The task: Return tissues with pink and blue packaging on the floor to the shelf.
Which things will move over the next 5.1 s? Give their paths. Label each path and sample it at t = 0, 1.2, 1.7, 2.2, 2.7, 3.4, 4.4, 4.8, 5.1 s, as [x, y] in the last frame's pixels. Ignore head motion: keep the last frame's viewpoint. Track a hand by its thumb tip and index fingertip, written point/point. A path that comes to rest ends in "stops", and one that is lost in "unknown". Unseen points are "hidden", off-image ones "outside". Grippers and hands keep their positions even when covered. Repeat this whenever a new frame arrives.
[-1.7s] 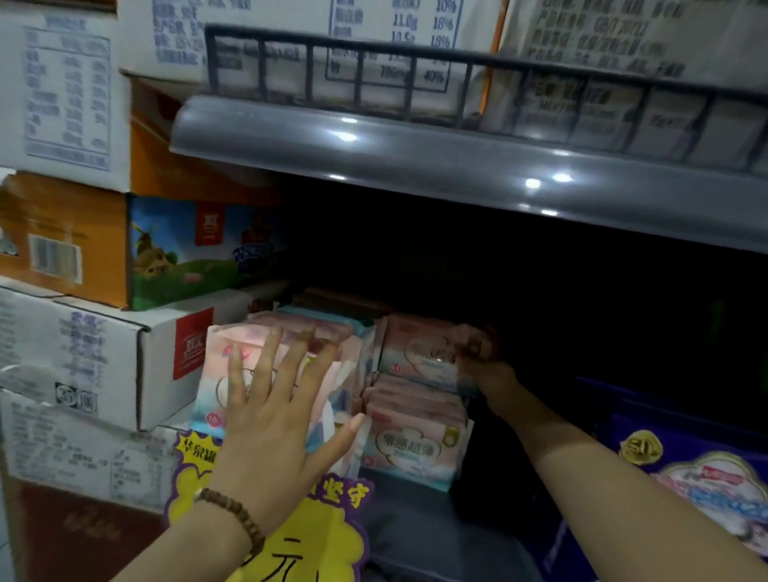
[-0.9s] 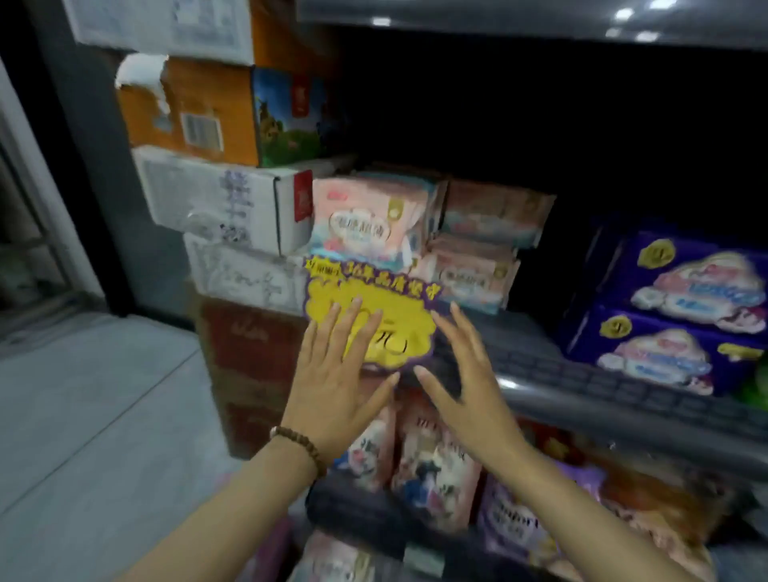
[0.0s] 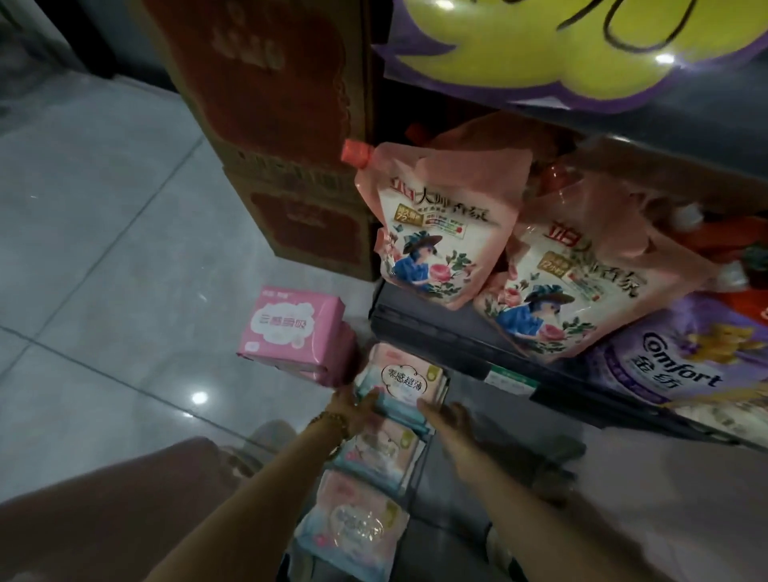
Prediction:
stack of pink and blue tissue packs: [402, 382] [563, 443] hidden outside outside outside stops
stack of pink and blue tissue packs: [354, 528] hidden hidden hidden hidden hidden [360, 533] [379, 459] [379, 435]
left hand: [388, 386]/[360, 393] [525, 431]/[491, 368] unknown
right hand: [415, 400]/[445, 405] [555, 500]/[653, 361] unknown

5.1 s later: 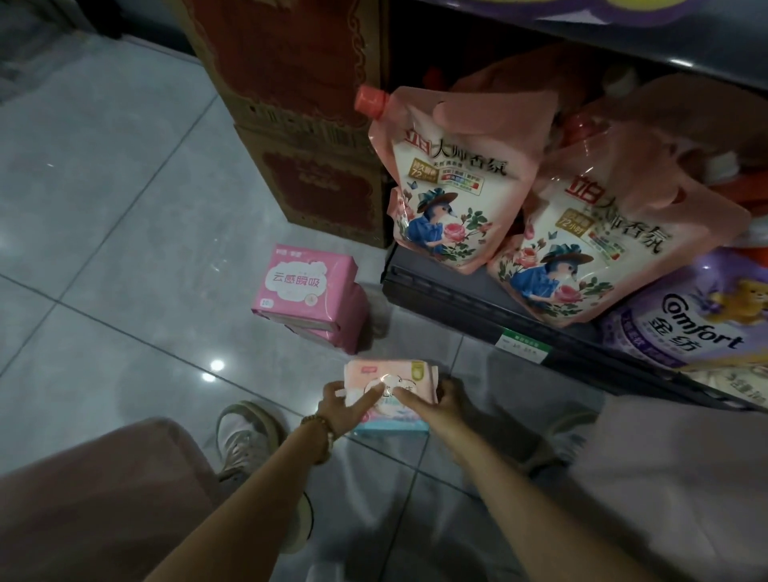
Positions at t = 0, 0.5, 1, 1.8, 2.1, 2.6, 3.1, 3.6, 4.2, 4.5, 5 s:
stack of pink and blue tissue packs: [390, 395] [391, 392] [439, 381] hidden hidden hidden hidden hidden hidden hidden hidden
left hand: [383, 385]/[352, 390] [387, 382]/[391, 389] [440, 388]/[424, 355] unknown
right hand: [391, 393]/[418, 383] [389, 386]/[384, 394] [443, 391]/[440, 368] unknown

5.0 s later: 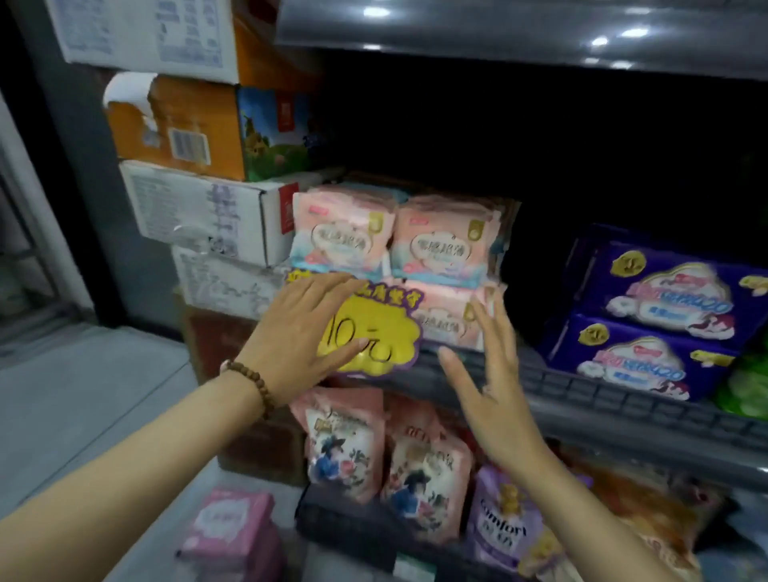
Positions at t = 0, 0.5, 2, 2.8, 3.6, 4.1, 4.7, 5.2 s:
bright pink tissue pack: [226, 526] [226, 526] [450, 376] [569, 320] [567, 310] [573, 312] [546, 321] [546, 324]
bright pink tissue pack: [226, 569] [226, 569] [427, 303] [571, 261] [565, 254] [566, 255] [559, 259] [557, 258]
left hand: [368, 336]/[360, 285] [206, 505]/[178, 494] [432, 412]/[403, 278] [550, 341]/[534, 222] [556, 328]/[531, 225] [556, 332]/[526, 229] [532, 335]/[515, 226] [529, 345]/[525, 261]
right hand: [437, 350]/[470, 293] [246, 520]/[278, 510] [452, 430]/[498, 346] [558, 360]/[615, 264] [561, 345]/[608, 260] [568, 348]/[610, 262] [547, 348]/[593, 251] [546, 345]/[593, 250]

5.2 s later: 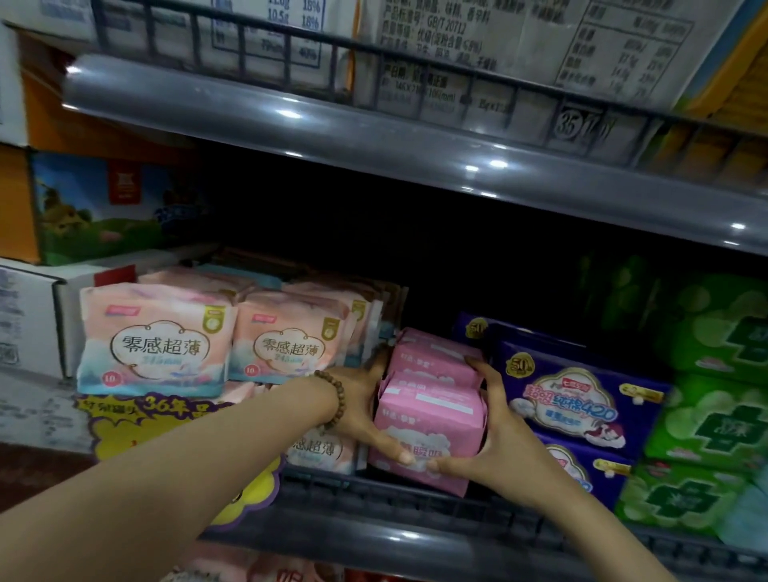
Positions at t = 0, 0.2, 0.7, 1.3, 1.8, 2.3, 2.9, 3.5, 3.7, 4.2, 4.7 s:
bright pink tissue pack: [428, 434] [429, 436] [423, 429] [454, 437] [372, 411] [331, 460] [347, 293] [340, 321] stops
bright pink tissue pack: [434, 360] [434, 362] [430, 360] [422, 383] [454, 420] [427, 405] [422, 321] [414, 331] [414, 336] [422, 359] [424, 358]
left hand: [411, 463]/[409, 356] [404, 465]/[411, 355] [404, 454]/[399, 319] [427, 406]/[414, 352] [367, 401]/[350, 353] [348, 443]/[316, 398] [357, 279]/[317, 242] [352, 306]/[314, 277] [354, 306]/[316, 279] [351, 308]/[319, 286] [342, 308]/[316, 282]
right hand: [425, 467]/[467, 352] [431, 469]/[469, 356] [426, 458]/[461, 354] [460, 475]/[482, 379] [471, 351]/[457, 318] [404, 390]/[413, 336] [421, 305]/[424, 286] [413, 345]/[411, 295] [411, 351]/[407, 314] [428, 372]/[408, 318] [434, 357]/[414, 321]

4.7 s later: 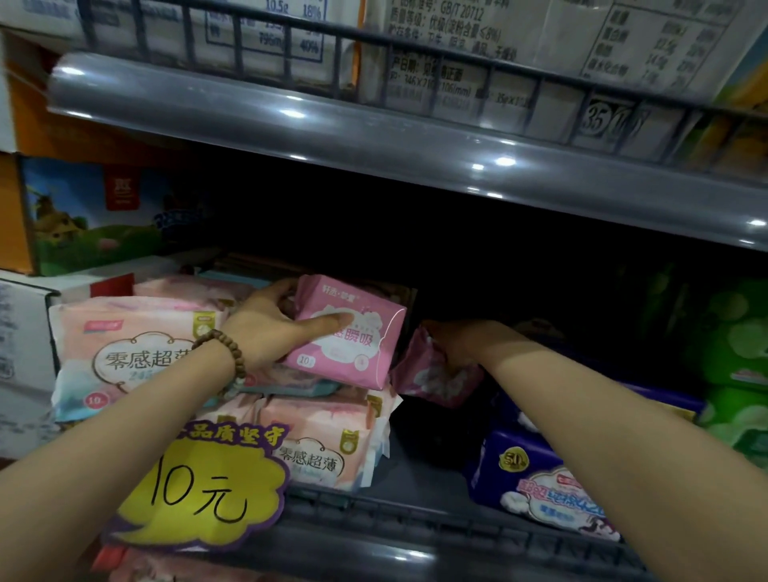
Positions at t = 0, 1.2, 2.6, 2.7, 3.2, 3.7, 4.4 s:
bright pink tissue pack: [346, 332] [346, 333] [443, 368] [439, 372] [422, 402] [432, 402] [432, 402]
bright pink tissue pack: [434, 366] [421, 380] [427, 426] stops
left hand: [348, 317]/[322, 288] [350, 321]/[323, 288] [407, 428]/[396, 384] [407, 427]/[395, 385] [405, 428]/[396, 381] [377, 545]/[390, 476] outside
right hand: [444, 364]/[423, 326] [416, 374]/[415, 348] [432, 353]/[435, 328] [420, 359]/[421, 335] [401, 400]/[404, 348] [385, 483]/[370, 417] outside

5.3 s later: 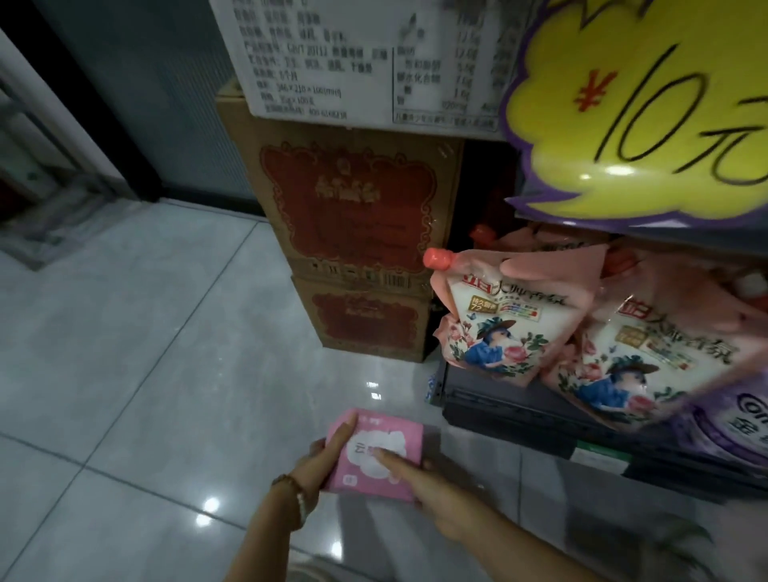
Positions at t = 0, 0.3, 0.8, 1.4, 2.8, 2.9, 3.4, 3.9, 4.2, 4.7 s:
bright pink tissue pack: [376, 455] [439, 452] hidden outside outside stops
bright pink tissue pack: [377, 428] [360, 393] hidden outside outside outside outside outside outside outside
left hand: [358, 417]/[356, 441] [405, 385]/[356, 363] unknown
right hand: [372, 460]/[372, 450] [444, 468]/[434, 417] unknown

